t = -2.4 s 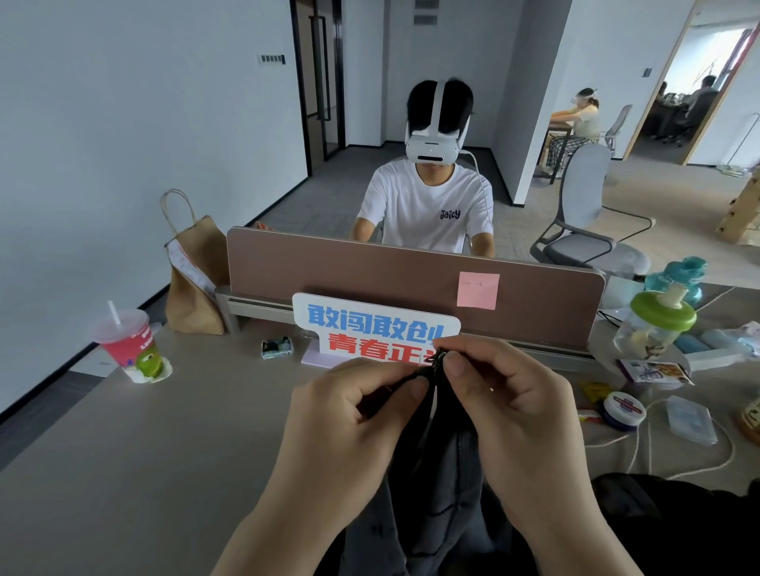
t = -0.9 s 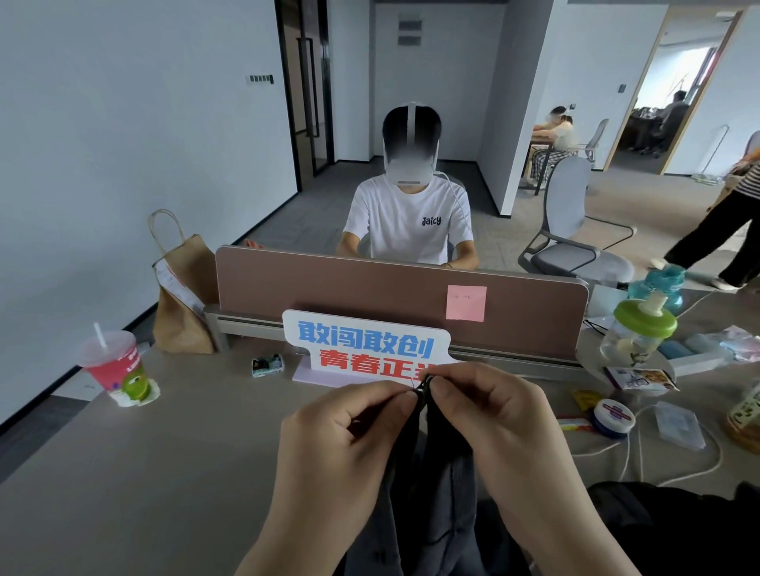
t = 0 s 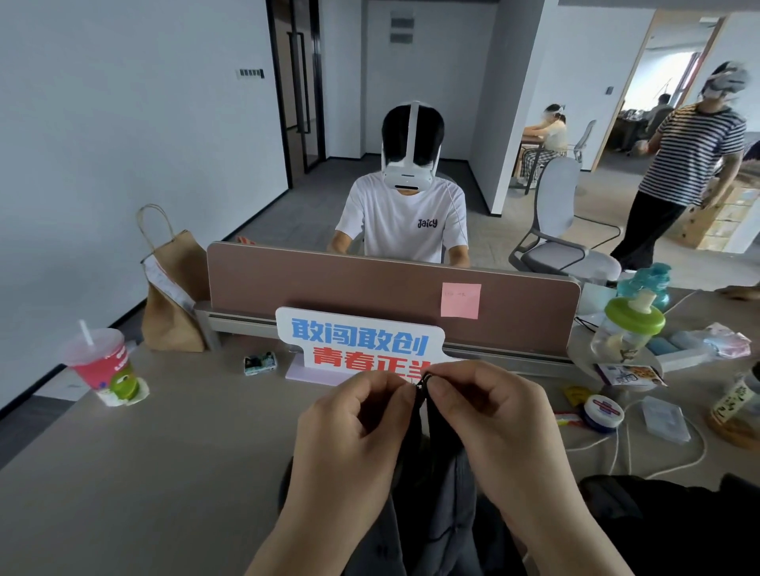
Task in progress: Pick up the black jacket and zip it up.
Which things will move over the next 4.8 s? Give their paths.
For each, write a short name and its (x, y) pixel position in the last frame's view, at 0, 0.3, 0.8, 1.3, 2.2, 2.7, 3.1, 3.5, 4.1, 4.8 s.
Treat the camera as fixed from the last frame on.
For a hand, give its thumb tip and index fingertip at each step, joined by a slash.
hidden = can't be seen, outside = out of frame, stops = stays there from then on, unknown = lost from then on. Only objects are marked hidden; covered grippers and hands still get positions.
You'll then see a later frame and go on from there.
black zip-up jacket: (425, 511) (427, 510) (428, 511) (429, 513) (435, 530) (425, 530) (418, 528) (418, 529) (413, 529) (401, 497)
left hand: (412, 388)/(428, 394) (412, 384)/(425, 390) (412, 388)/(422, 398) (415, 392)/(429, 401) (426, 403)/(439, 414) (422, 401)/(437, 402) (414, 385)/(422, 397) (419, 400)/(428, 411) (450, 426)/(460, 420) (380, 377)/(397, 388)
right hand: (426, 385)/(416, 384) (426, 382)/(415, 393) (446, 373)/(437, 371) (439, 380)/(424, 373) (458, 381)/(446, 372) (444, 386)/(431, 376) (436, 387)/(430, 387) (442, 400)/(440, 394) (457, 390)/(455, 387) (435, 384)/(424, 382)

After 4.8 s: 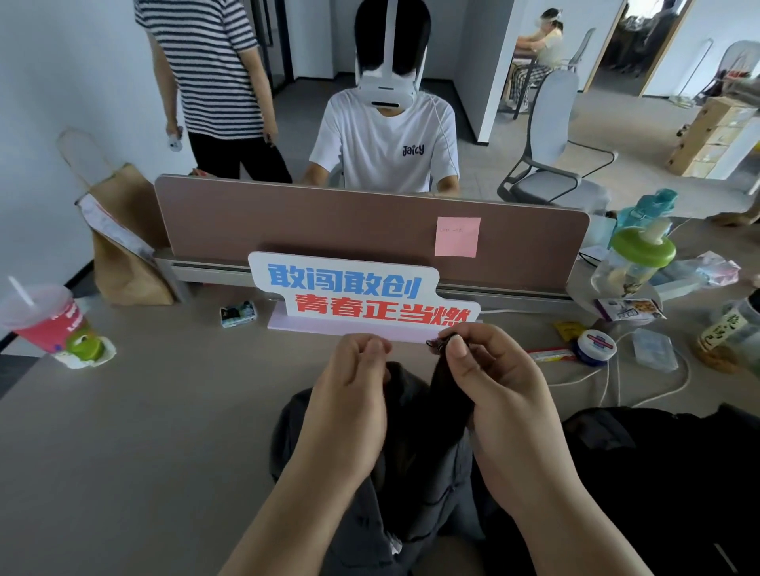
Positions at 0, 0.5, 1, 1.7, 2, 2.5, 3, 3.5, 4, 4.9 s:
black zip-up jacket: (410, 475) (407, 478) (418, 493) (422, 482) (424, 482) (417, 502) (419, 522) (422, 530) (423, 540) (417, 547)
left hand: (378, 336)/(399, 349) (404, 371)/(399, 330) (441, 370)/(422, 358) (454, 360)/(423, 353) (439, 365)/(416, 358) (434, 368)/(384, 366) (430, 370)/(375, 371) (435, 380)/(380, 382) (436, 386)/(375, 393) (423, 394)/(358, 399)
right hand: (446, 342)/(433, 341) (453, 348)/(439, 339) (456, 362)/(437, 342) (465, 352)/(452, 331) (465, 347)/(454, 329) (449, 354)/(452, 343) (471, 354)/(455, 347) (462, 358)/(451, 351) (452, 365)/(454, 360) (440, 368)/(436, 367)

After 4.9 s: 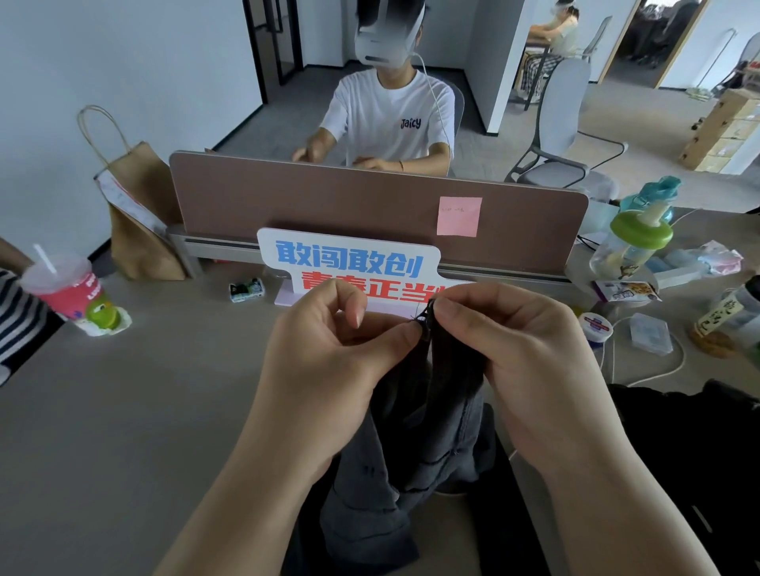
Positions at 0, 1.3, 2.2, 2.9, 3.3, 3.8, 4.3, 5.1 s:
black zip-up jacket: (404, 451) (406, 444) (411, 457) (416, 445) (418, 436) (430, 434) (432, 440) (429, 446)
left hand: (414, 330)/(356, 326) (382, 328)/(361, 334) (405, 316)/(409, 336) (412, 337)/(438, 347) (390, 327)/(422, 331) (433, 346)/(434, 334) (445, 348)/(446, 337) (446, 345)/(453, 332)
right hand: (430, 307)/(426, 304) (417, 357)/(429, 353) (472, 333)/(468, 329) (456, 355)/(477, 304) (479, 348)/(476, 332) (476, 343)/(471, 330) (474, 343)/(468, 326) (459, 340)/(459, 326)

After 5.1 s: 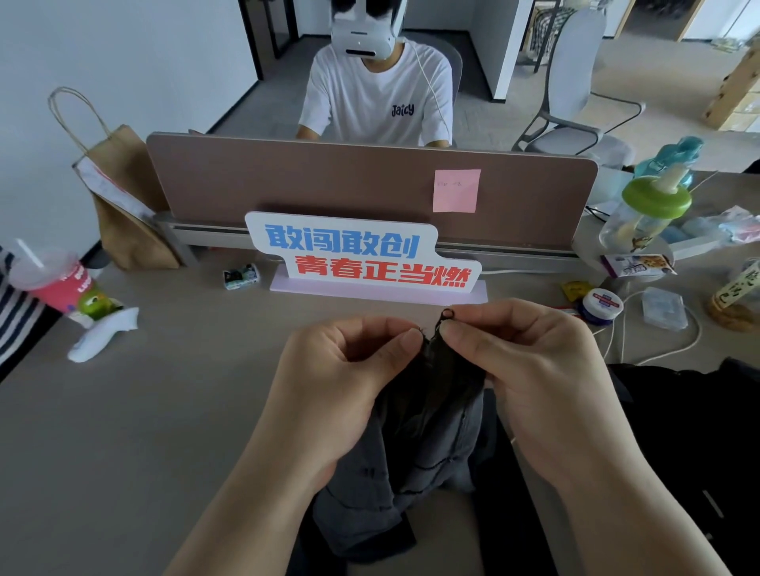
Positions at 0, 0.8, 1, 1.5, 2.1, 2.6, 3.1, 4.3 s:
black zip-up jacket: (404, 454) (400, 456) (404, 464) (419, 482) (449, 479) (447, 488) (428, 495) (414, 474)
left hand: (423, 341)/(432, 325) (425, 323)/(435, 331) (421, 331)/(427, 346) (451, 334)/(448, 347) (475, 334)/(462, 370) (478, 323)/(468, 375) (454, 331)/(504, 408) (396, 419)/(408, 452)
right hand: (439, 333)/(441, 318) (431, 336)/(438, 326) (427, 349)/(431, 343) (462, 362)/(458, 352) (471, 348)/(471, 347) (464, 357)/(439, 354) (477, 362)/(472, 358) (451, 336)/(455, 341)

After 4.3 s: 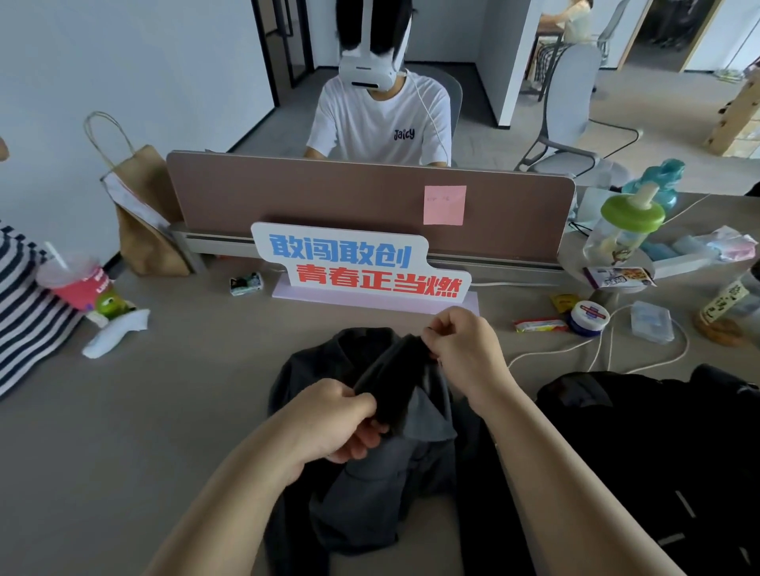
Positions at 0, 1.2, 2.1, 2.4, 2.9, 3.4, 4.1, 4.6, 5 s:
black zip-up jacket: (386, 451) (362, 424) (391, 409) (382, 384) (343, 213) (337, 136) (384, 212) (352, 164) (315, 235)
left hand: (371, 401)/(380, 430) (378, 302)/(357, 325) (403, 365)/(337, 373) (394, 256)/(390, 255) outside outside outside outside/(144, 5) outside
right hand: (427, 330)/(430, 334) (392, 252)/(388, 257) (441, 202)/(438, 208) (441, 135)/(437, 143) (383, 32)/(378, 87) outside outside outside/(542, 17) (552, 19)/(561, 12)

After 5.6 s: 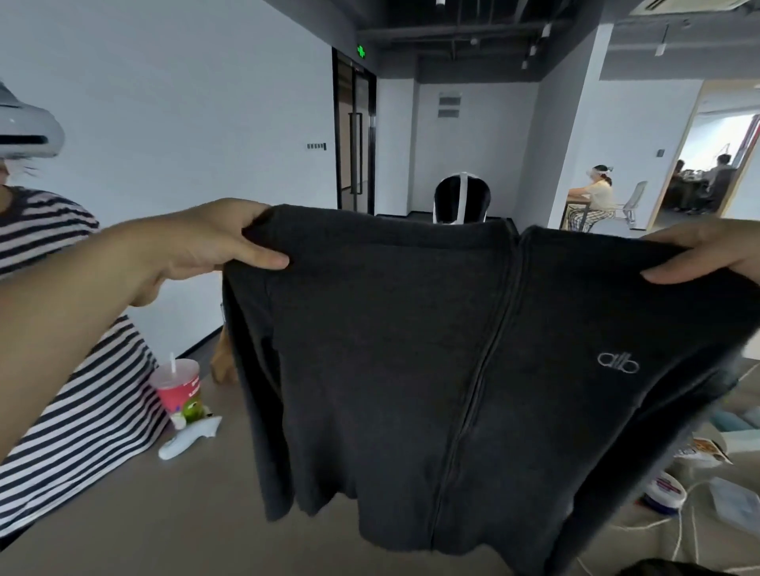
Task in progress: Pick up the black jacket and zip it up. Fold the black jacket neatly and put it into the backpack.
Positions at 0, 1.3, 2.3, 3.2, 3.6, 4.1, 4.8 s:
black zip-up jacket: (457, 380) (379, 565) (363, 567) (369, 556) (374, 546) (364, 554) (357, 556)
left hand: (294, 267)/(305, 245) (397, 553)/(381, 528) (312, 465)/(318, 463) (336, 465)/(335, 475) (332, 434)/(337, 434) (322, 457)/(320, 463) (305, 472)/(299, 470)
right hand: (685, 300)/(595, 288) (519, 542)/(537, 546) (477, 549)/(476, 545) outside/(497, 543) (489, 561)/(485, 538) (463, 574)/(464, 522) outside/(449, 532)

